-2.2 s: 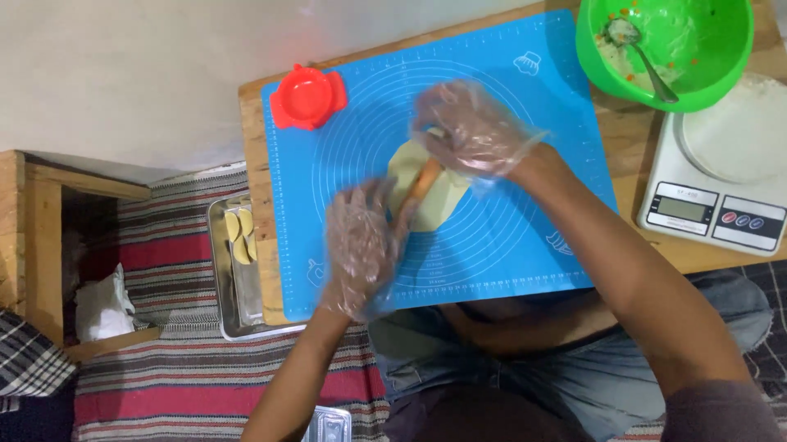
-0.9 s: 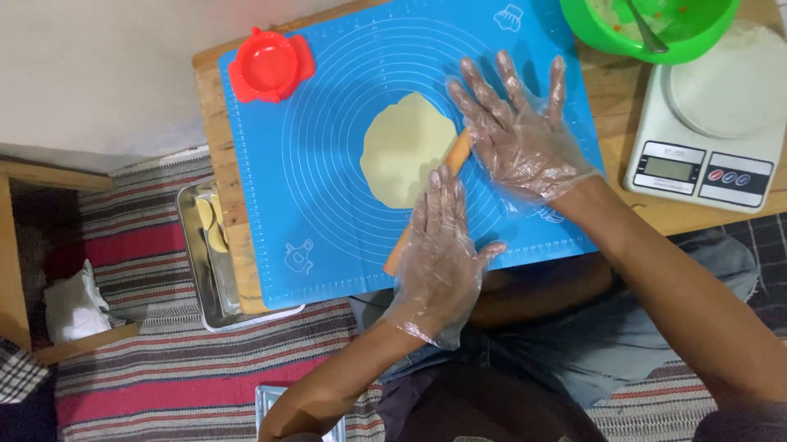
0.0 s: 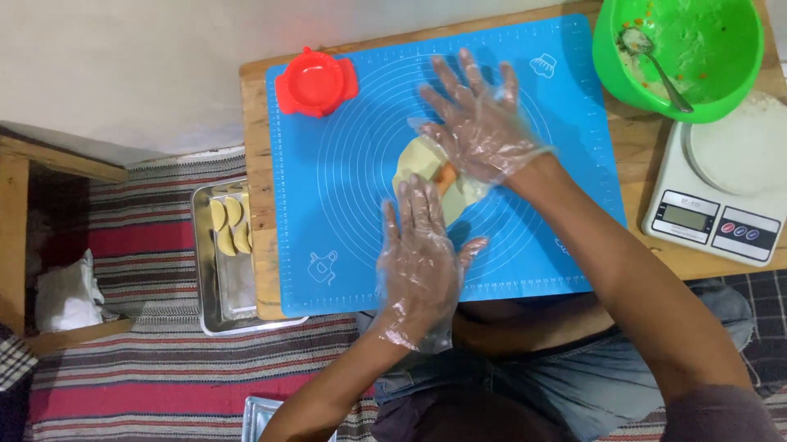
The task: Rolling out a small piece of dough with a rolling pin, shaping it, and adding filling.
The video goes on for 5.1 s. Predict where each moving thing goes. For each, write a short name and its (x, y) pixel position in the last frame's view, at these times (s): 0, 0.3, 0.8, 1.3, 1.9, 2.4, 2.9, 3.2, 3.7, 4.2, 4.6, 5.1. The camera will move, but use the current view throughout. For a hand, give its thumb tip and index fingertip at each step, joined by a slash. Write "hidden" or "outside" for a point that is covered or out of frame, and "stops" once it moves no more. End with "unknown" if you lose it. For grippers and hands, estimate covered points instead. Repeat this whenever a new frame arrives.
wooden rolling pin: (438, 190) (424, 187) (400, 177) (382, 167) (383, 142) (383, 151) stops
flat piece of dough: (435, 179) (448, 194) (441, 189) (442, 179) (442, 179) (442, 179) (446, 182) (450, 179) (445, 175) (445, 179) (440, 182) (441, 187)
red dumpling mold: (315, 83) (315, 83) (315, 83) (315, 83) (315, 83) (341, 81) (373, 126) (429, 251) (468, 269) (463, 275) stops
left hand: (482, 238)/(424, 186) (469, 219)/(409, 166) (427, 187)/(375, 146) (393, 168)/(354, 135) (378, 171)/(365, 150) (374, 108)/(312, 61) (417, 147)/(345, 96) (450, 270)/(402, 203) (487, 305)/(453, 221) (447, 133)/(437, 117) (453, 138)/(448, 129) (435, 200)/(435, 145)
right hand: (431, 129)/(416, 85) (398, 127)/(386, 91) (360, 100)/(348, 61) (335, 59)/(333, 46) (465, 135)/(459, 116) (476, 138)/(474, 124) (467, 136)/(473, 130) (466, 127)/(475, 126) (471, 123)/(474, 128) (462, 132)/(468, 128) (463, 159)/(465, 126) (464, 163)/(457, 169)

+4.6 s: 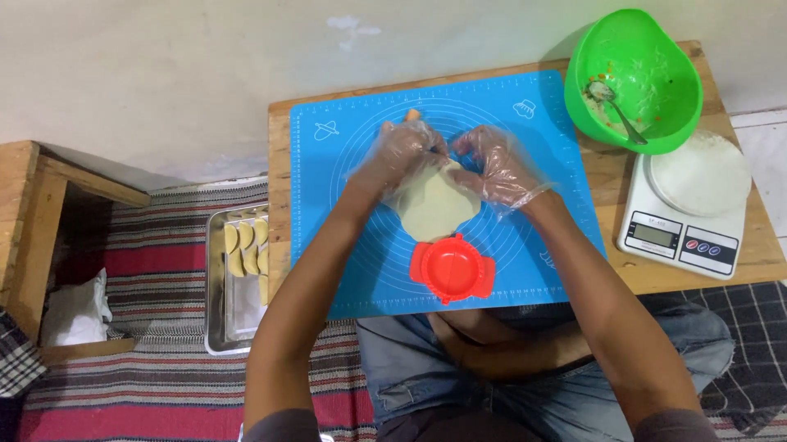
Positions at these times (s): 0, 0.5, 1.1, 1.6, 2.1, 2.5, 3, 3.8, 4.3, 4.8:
flat piece of dough: (435, 201) (436, 203) (432, 187) (453, 250) (452, 258) (453, 256) (455, 257) (456, 258) (458, 260) (493, 243)
red dumpling mold: (453, 269) (453, 269) (453, 269) (453, 269) (453, 269) (453, 269) (453, 269) (460, 251) (469, 254) (520, 241)
left hand: (445, 164)/(441, 157) (431, 212)/(431, 168) (410, 178)/(415, 164) (432, 240)/(435, 230) (429, 236)/(432, 227) (430, 235)/(431, 227) (433, 229)/(436, 223) (436, 252)/(410, 237) (441, 255)/(424, 251) (496, 265)/(464, 236)
right hand: (454, 178)/(455, 152) (454, 178)/(449, 184) (468, 180)/(455, 170) (493, 232)/(476, 234) (475, 230)/(470, 228) (478, 229)/(474, 226) (482, 227)/(476, 227) (484, 265)/(503, 262) (500, 256)/(508, 254) (522, 258)/(522, 250)

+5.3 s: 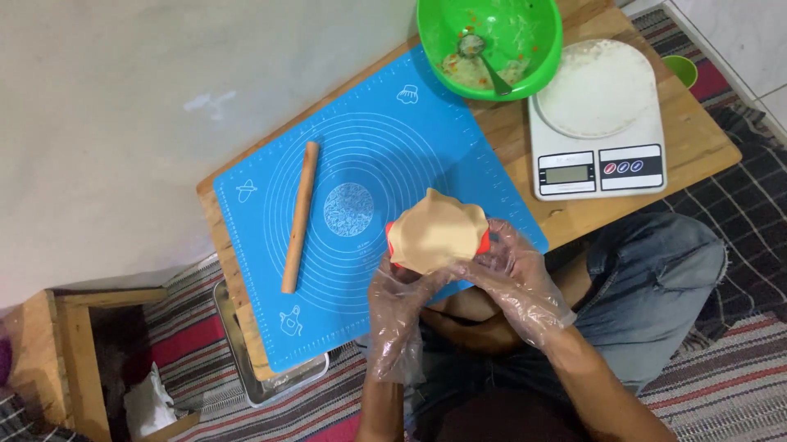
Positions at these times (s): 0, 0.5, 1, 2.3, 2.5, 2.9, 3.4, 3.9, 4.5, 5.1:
flat piece of dough: (437, 232) (440, 237) (442, 249) (459, 259) (455, 245) (440, 233) (387, 130) (396, 134) (399, 132) (396, 126)
red dumpling mold: (438, 239) (442, 239) (441, 249) (451, 250) (454, 249) (440, 236) (384, 135) (388, 137) (393, 135) (388, 129)
metal spoon: (484, 63) (484, 63) (484, 63) (484, 63) (484, 63) (484, 63) (476, 84) (482, 59) (480, 71) (475, 64)
left hand: (464, 277)/(421, 243) (433, 263)/(412, 241) (417, 262)/(413, 240) (444, 222)/(437, 222) (423, 215)/(433, 225) (421, 227)/(423, 231) (359, 123)/(371, 138) (369, 127)/(373, 143) (378, 127)/(387, 140) (373, 122)/(388, 132)
right hand: (452, 270)/(468, 230) (467, 253)/(475, 229) (467, 249)/(470, 234) (450, 227)/(459, 231) (468, 225)/(469, 220) (465, 220)/(467, 208) (470, 78)/(512, 62) (513, 50)/(511, 53) (515, 56)/(505, 64) (521, 51)/(522, 57)

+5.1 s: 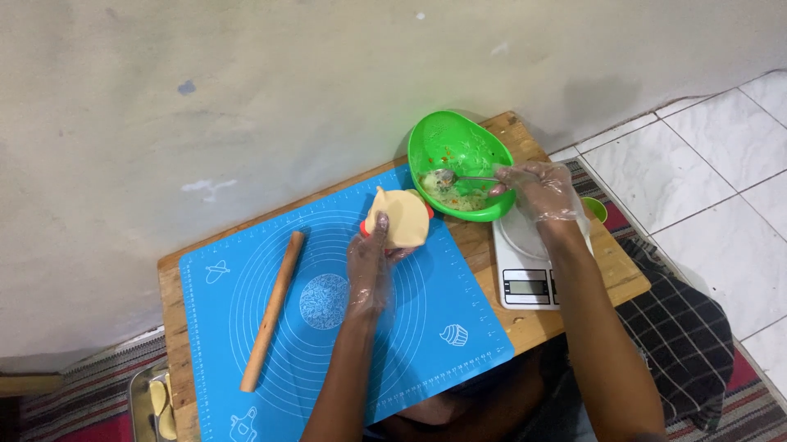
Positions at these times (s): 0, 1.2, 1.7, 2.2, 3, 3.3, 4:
metal spoon: (467, 178) (473, 193) (463, 192) (469, 188) (474, 178) (485, 177) (496, 171)
right hand: (502, 174)/(502, 178) (498, 194)/(493, 192) (492, 191)/(491, 196) (501, 190)/(502, 193) (505, 173)/(501, 179) (519, 176)/(504, 185) (517, 167)/(517, 173)

